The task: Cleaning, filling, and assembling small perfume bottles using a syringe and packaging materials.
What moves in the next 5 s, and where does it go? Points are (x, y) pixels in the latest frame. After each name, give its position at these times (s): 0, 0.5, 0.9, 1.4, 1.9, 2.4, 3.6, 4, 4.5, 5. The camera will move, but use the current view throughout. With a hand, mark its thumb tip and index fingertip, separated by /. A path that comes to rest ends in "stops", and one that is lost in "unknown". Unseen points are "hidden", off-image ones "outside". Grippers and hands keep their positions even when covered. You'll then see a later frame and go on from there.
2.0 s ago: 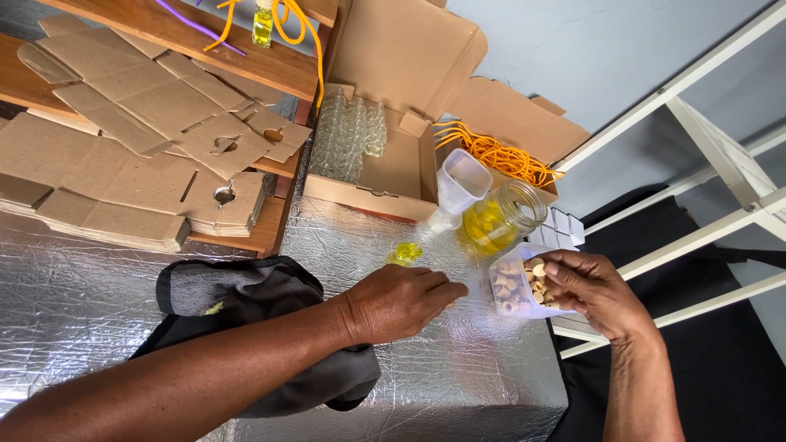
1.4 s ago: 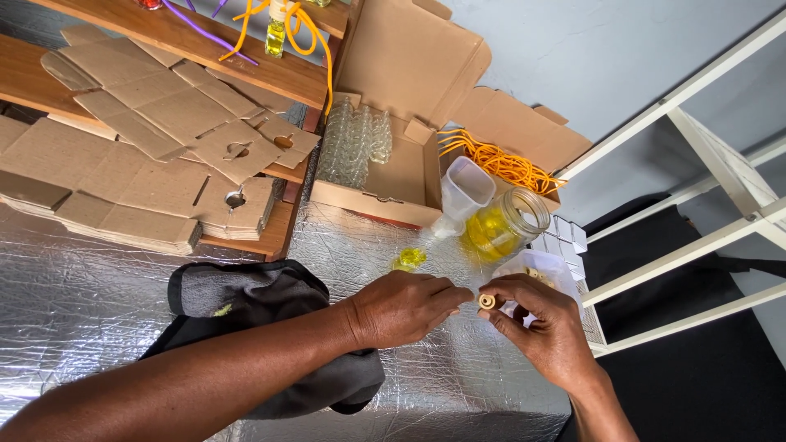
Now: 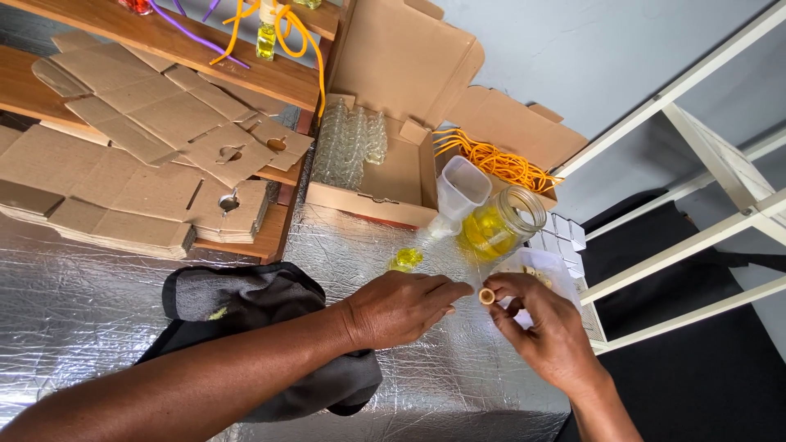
wooden bottle cap: (486, 296) (459, 308) (454, 313) (452, 303) (436, 271) (430, 252) (445, 292) (440, 289) stops
orange cord: hidden hidden hidden (511, 119) (601, 246) (468, 367) (485, 396) stops
left hand: (444, 309)/(472, 290) (450, 308)/(466, 299) (444, 320)/(459, 306) (446, 313)/(466, 287) (431, 282)/(454, 266) (428, 255)/(440, 251) (433, 288)/(462, 285) (429, 289)/(448, 277) (430, 287)/(446, 283) (426, 287)/(442, 283)
right hand: (493, 309)/(491, 288) (483, 281)/(479, 277) (531, 165)/(512, 153) (554, 116)/(543, 107) (601, 197)/(581, 196) (456, 307)/(441, 282) (464, 301)/(465, 291) stops

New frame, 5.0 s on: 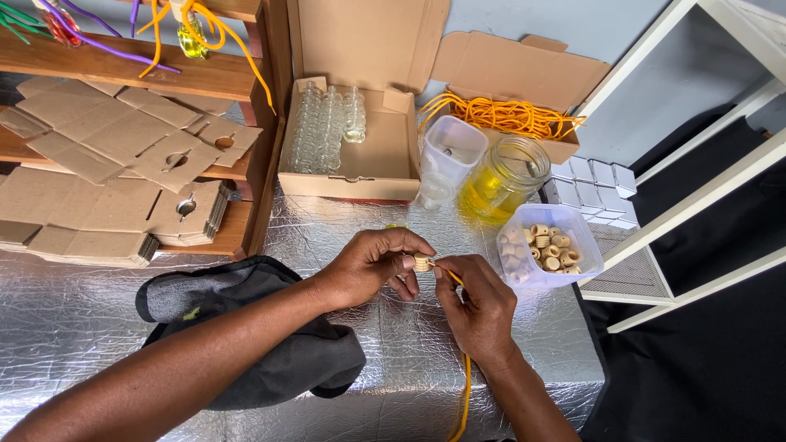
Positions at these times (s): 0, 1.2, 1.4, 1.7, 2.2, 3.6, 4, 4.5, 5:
wooden bottle cap: (421, 263) (422, 268) (419, 269) (418, 269) (417, 266) (426, 266) (427, 263) (427, 264) (437, 262)
orange cord: (468, 372) (467, 373) (468, 374) (469, 375) (469, 375) (462, 366) (461, 365) (453, 363) (419, 244)
left hand: (411, 262)/(429, 255) (419, 260)/(425, 262) (420, 257)/(424, 265) (422, 261)/(425, 265) (418, 259)/(424, 263) (421, 255)/(421, 252) (414, 256)/(426, 253) (401, 258)/(415, 255) (308, 144)/(312, 142)
right hand: (442, 269)/(436, 262) (439, 268)/(434, 258) (438, 266)/(429, 260) (435, 267)/(426, 263) (435, 265)/(425, 260) (425, 272)/(422, 250) (433, 269)/(429, 246) (424, 272)/(426, 250) (436, 268)/(431, 255)

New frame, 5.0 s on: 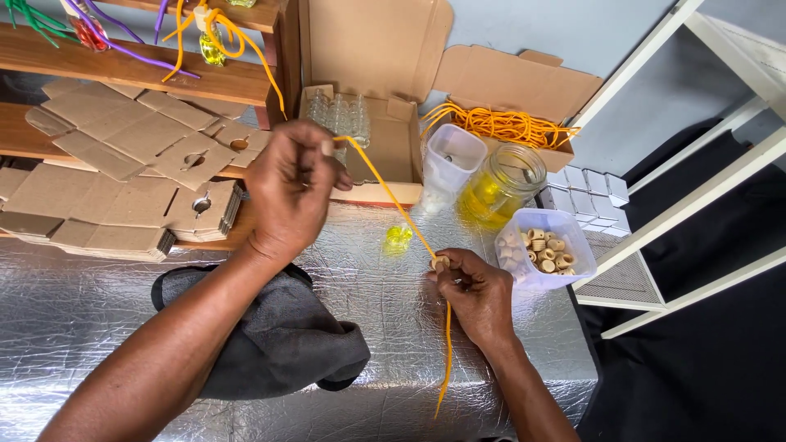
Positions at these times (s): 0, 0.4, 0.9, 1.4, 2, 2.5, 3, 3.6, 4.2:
wooden bottle cap: (440, 263) (437, 252) (438, 254) (435, 265) (432, 259) hidden hidden (447, 325) (432, 318)
orange cord: (424, 243) (449, 309) (456, 291) (438, 282) (434, 271) (421, 266) (419, 260) (418, 320) (422, 308)
left hand: (323, 147)/(327, 145) (412, 260)/(425, 258) (415, 271)/(427, 271) (423, 270)/(428, 269) (425, 260)/(439, 248) (417, 241)/(419, 246) (371, 183)/(376, 189) (429, 306)/(445, 262) (429, 323)/(431, 323)
right hand: (438, 268)/(434, 255) (442, 255)/(449, 238) (446, 370)/(438, 355) (451, 291)/(450, 265) (436, 276)/(429, 282) (429, 286)/(423, 300) (463, 334)/(453, 346) (431, 344)/(442, 281) (415, 336)/(425, 304)

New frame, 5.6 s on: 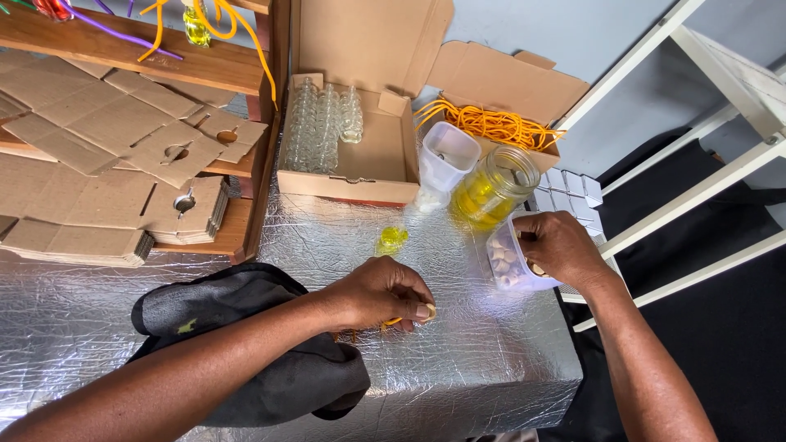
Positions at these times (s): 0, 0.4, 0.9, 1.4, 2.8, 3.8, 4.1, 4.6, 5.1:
orange cord: (388, 324) (388, 324) (388, 325) (390, 324) (391, 324) (423, 266) (420, 285) (392, 302) (423, 300)
left hand: (432, 313)/(431, 307) (432, 314)/(433, 308) (432, 316)/(431, 308) (432, 316)/(432, 310) (426, 308)/(434, 283) (413, 259)/(424, 232) (422, 236)/(429, 226) (370, 229)/(391, 254) (407, 302)/(415, 301)
right hand: (503, 242)/(496, 236) (504, 252)/(500, 238) (496, 245)/(496, 235) (497, 247)/(496, 246) (445, 272)/(441, 259) (445, 253)/(443, 255) (440, 253)/(438, 254) (458, 253)/(452, 251) (482, 262)/(470, 255)

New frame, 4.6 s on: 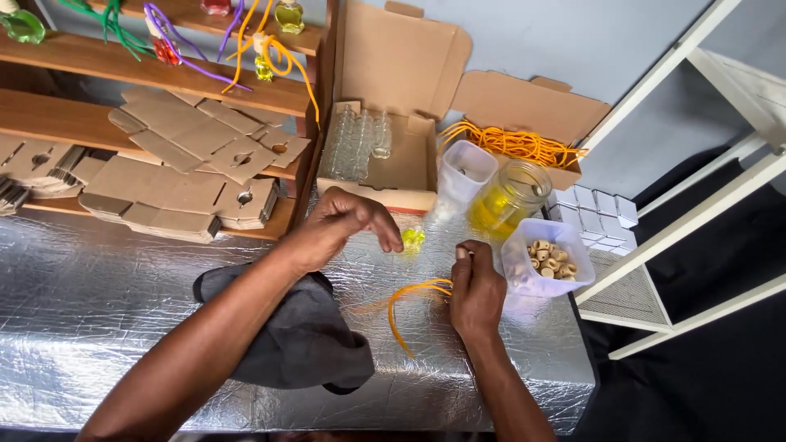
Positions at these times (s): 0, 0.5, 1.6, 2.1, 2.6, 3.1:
orange cord: (405, 292) (431, 290) (464, 282) (452, 283) (451, 280) (465, 273)
left hand: (377, 212)/(397, 238) (417, 290)/(425, 291) (466, 269)/(478, 270) (454, 272)/(460, 250) (453, 281)/(464, 250) (441, 246)/(420, 255)
right hand: (466, 251)/(462, 250) (486, 259)/(476, 252) (487, 255)/(470, 255) (482, 253)/(469, 253) (488, 253)/(475, 254) (508, 262)/(498, 261)

